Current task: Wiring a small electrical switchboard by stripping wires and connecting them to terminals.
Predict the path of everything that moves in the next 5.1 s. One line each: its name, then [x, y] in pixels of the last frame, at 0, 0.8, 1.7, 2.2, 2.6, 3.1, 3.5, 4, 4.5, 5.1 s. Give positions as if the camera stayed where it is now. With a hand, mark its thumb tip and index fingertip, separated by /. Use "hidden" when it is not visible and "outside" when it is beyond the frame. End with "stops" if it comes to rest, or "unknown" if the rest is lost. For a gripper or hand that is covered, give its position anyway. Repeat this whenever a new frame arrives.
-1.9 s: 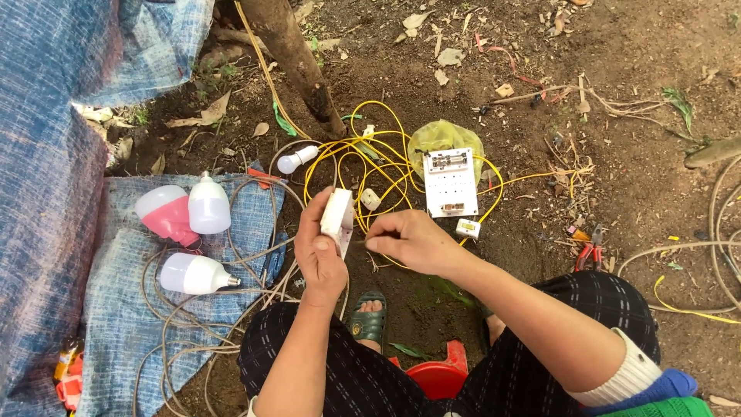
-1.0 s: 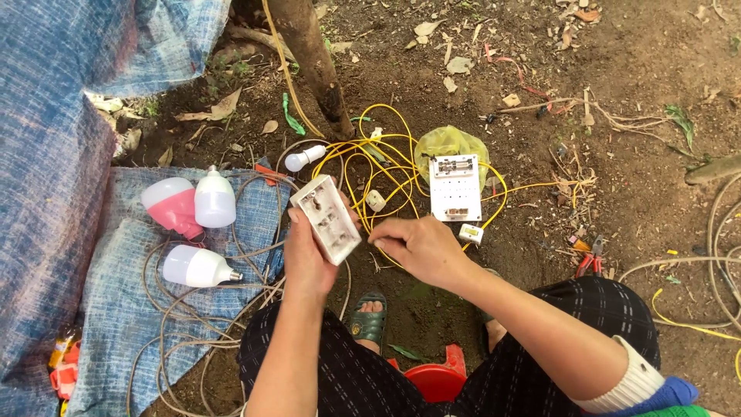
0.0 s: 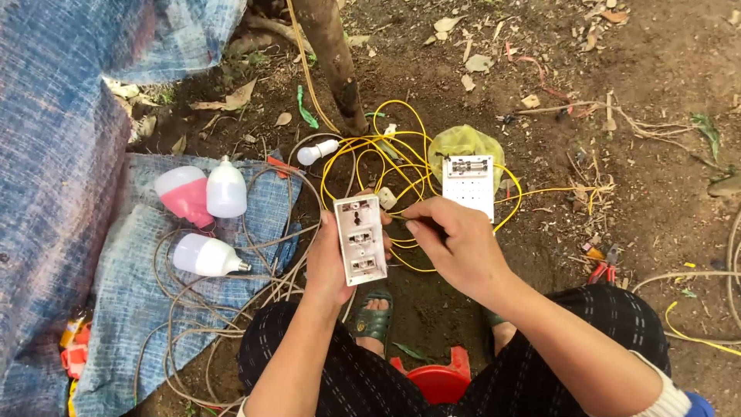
white rectangular socket cover: [360, 240] [395, 244] [392, 244] [391, 243] [393, 249] [391, 247] [388, 245] [392, 246] [364, 224] [370, 231]
green leaf with a thin stem: [394, 213] [515, 216] [512, 221] [514, 233] [525, 230] [522, 233] [514, 239] [510, 231] [407, 216] [405, 231]
left hand: [324, 209]/[372, 194] [369, 216]/[392, 196] [366, 213]/[392, 193] [367, 213]/[393, 195] [377, 215]/[401, 202] [373, 212]/[397, 198] [368, 211]/[394, 196] [370, 212]/[400, 204] [384, 227]/[375, 195] [394, 230]/[384, 199]
right hand: [412, 223]/[404, 213] [419, 216]/[417, 219] [415, 217]/[413, 226] [414, 218]/[410, 220] [423, 216]/[412, 216] [421, 217]/[412, 217] [418, 217]/[411, 216] [411, 221]/[408, 224] [420, 222]/[412, 219] [422, 230]/[410, 227]

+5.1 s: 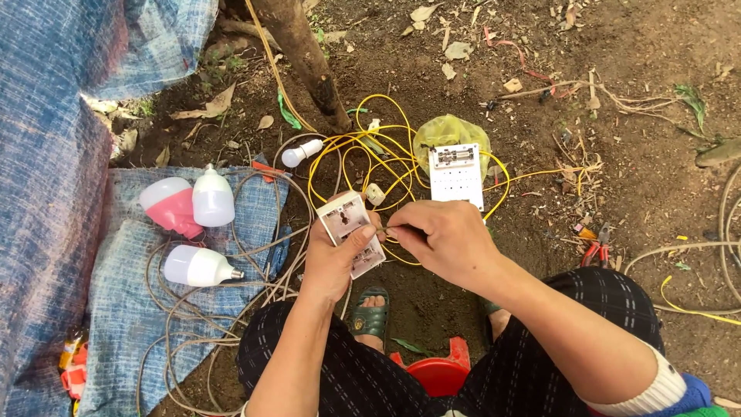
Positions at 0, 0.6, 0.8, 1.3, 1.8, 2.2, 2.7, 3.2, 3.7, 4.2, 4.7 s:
white rectangular socket cover: [351, 231] [362, 235] [371, 240] [375, 244] [351, 231] [345, 232] [308, 221] [337, 238] [360, 226] [356, 223] [351, 222]
green leaf with a thin stem: [383, 228] [386, 220] [491, 223] [478, 214] [381, 223] [441, 296] [443, 292] [444, 287] [443, 287] [441, 293] [441, 302]
left hand: [374, 228]/[364, 197] [386, 241]/[378, 201] [397, 245]/[393, 212] [401, 248]/[397, 224] [379, 235]/[363, 194] [373, 229]/[356, 197] [330, 212]/[317, 186] [313, 224]/[345, 202] [349, 215]/[372, 205] [369, 220]/[375, 228] [341, 211]/[352, 220]
right hand: [400, 226]/[388, 225] [403, 219]/[393, 217] [389, 222]/[388, 220] [383, 223]/[387, 225] [394, 222]/[390, 221] [388, 232]/[385, 234] [400, 222]/[393, 225] [401, 221]/[397, 226] [398, 222]/[395, 229] [392, 226]/[389, 230] [391, 231]/[378, 228]

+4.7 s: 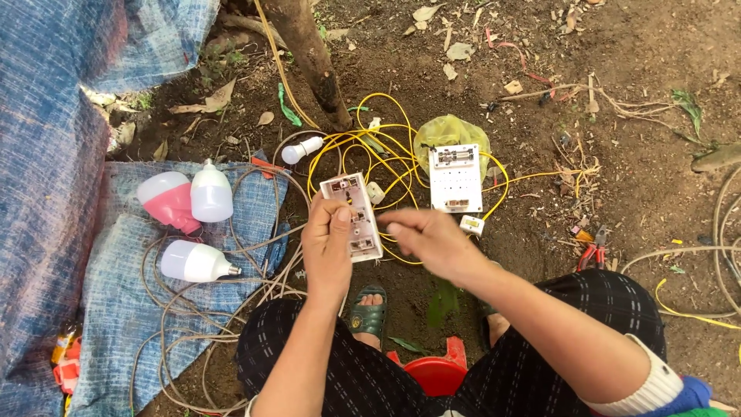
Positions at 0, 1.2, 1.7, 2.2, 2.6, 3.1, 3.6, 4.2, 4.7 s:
white rectangular socket cover: [353, 219] [416, 149] [397, 180] [392, 187] [375, 208] [368, 204] [391, 214] [397, 223] [397, 223]
green leaf with a thin stem: [442, 300] [463, 250] [460, 265] [459, 270] [448, 282] [484, 263] [399, 187] stops
left hand: [343, 208]/[355, 218] [243, 366]/[248, 354] [453, 342]/[455, 348] [368, 298]/[406, 306] [336, 175]/[388, 177] [327, 176]/[389, 185] [364, 185]/[404, 195] [372, 190]/[406, 199] [373, 189]/[408, 202]
right hand: [393, 229]/[380, 225] [426, 176]/[411, 168] [407, 200]/[395, 189] [399, 200]/[397, 211] [386, 221]/[387, 230] [433, 196]/[413, 186] [413, 191]/[407, 185] stops

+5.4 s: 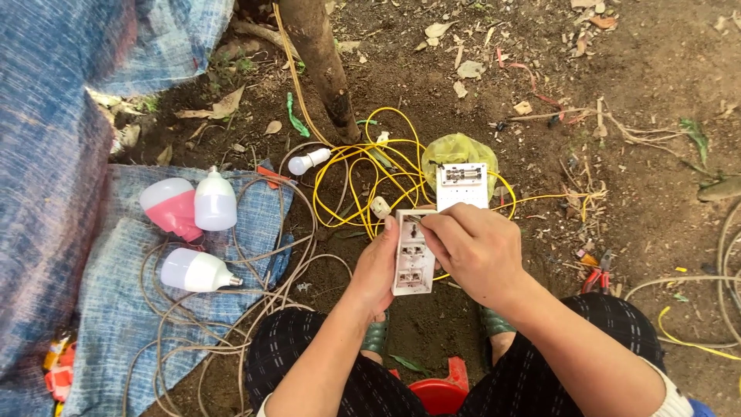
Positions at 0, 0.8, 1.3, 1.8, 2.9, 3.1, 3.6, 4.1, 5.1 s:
white rectangular socket cover: [413, 251] [410, 255] [409, 255] [412, 255] [384, 236] [382, 237] [383, 250] [382, 247] [423, 238]
green leaf with a thin stem: [417, 221] [413, 226] [412, 225] [413, 228] [420, 227] [458, 290] [444, 307] [458, 294] [474, 288]
left hand: [390, 213]/[422, 230] [389, 222]/[415, 233] [383, 222]/[410, 233] [388, 217]/[417, 229] [408, 249]/[395, 207] [407, 251]/[396, 215] [406, 259]/[410, 216] [351, 221]/[387, 192] [356, 207]/[358, 181]
right hand: [427, 222]/[427, 224] [428, 227]/[426, 231] [427, 225]/[425, 231] [427, 228]/[423, 234] [433, 226]/[430, 224] [431, 223]/[431, 221] [416, 227]/[414, 229] [434, 214]/[425, 209] [431, 223]/[431, 211]

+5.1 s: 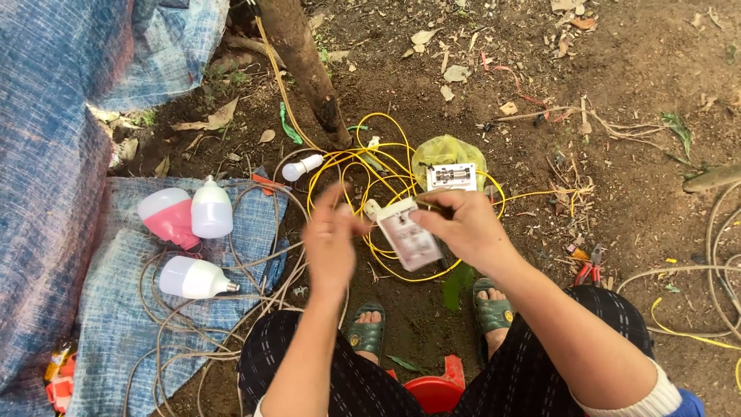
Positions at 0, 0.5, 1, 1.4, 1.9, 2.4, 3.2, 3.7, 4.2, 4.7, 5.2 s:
white rectangular socket cover: [409, 235] [400, 246] [370, 244] [359, 243] [385, 247] [393, 258] stops
green leaf with a thin stem: [459, 281] [448, 293] [401, 246] [397, 240] [399, 224] [495, 218] [498, 216] [493, 219] [399, 227] [492, 221] [400, 222]
left hand: [342, 207]/[344, 183] [382, 227]/[402, 222] [392, 245]/[382, 218] [383, 238]/[370, 215] [408, 255]/[398, 229] [397, 240]/[404, 236] [366, 217]/[410, 232] [369, 219]/[408, 220] [366, 218]/[411, 232] [364, 215]/[409, 237] [368, 217]/[412, 230]
right hand: [415, 220]/[415, 209] [405, 227]/[405, 210] [406, 241]/[400, 220] [407, 241]/[403, 232] [420, 229]/[415, 225] [410, 223]/[410, 224] stops

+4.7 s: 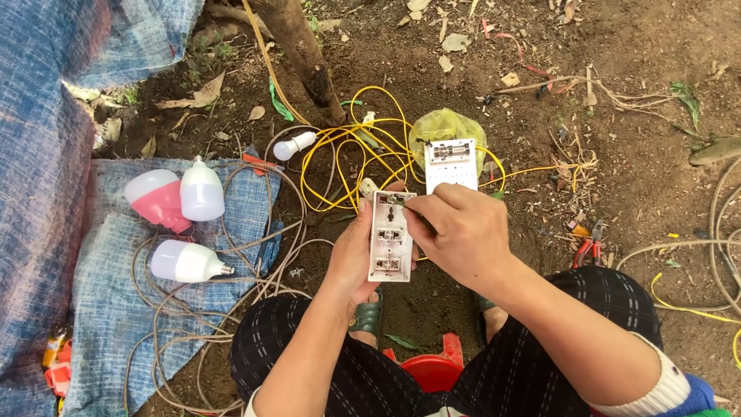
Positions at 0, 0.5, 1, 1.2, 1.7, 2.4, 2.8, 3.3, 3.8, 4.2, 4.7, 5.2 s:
green leaf with a thin stem: [497, 196] [398, 199] [499, 194] [501, 202] [498, 206] [503, 201] [518, 201] [528, 204] [514, 203] [514, 202] [509, 194] [486, 190]
left hand: [360, 193]/[408, 215] [365, 195]/[412, 208] [378, 190]/[398, 201] [375, 204]/[392, 178] [354, 201]/[385, 182] [360, 203]/[394, 189] [364, 202]/[395, 188] [377, 210]/[403, 194] [369, 208]/[399, 197] [375, 206]/[402, 193] [366, 202]/[396, 194] [370, 199]/[398, 201]
right hand: [413, 205]/[412, 208] [413, 200]/[411, 203] [408, 202]/[408, 203] [405, 203]/[404, 209] [400, 207]/[398, 208] [407, 208]/[404, 211] [413, 211]/[412, 213] [420, 222]/[422, 222] [413, 215]/[414, 219] [414, 214]/[420, 219] [413, 213]/[419, 219] [399, 209]/[403, 215]

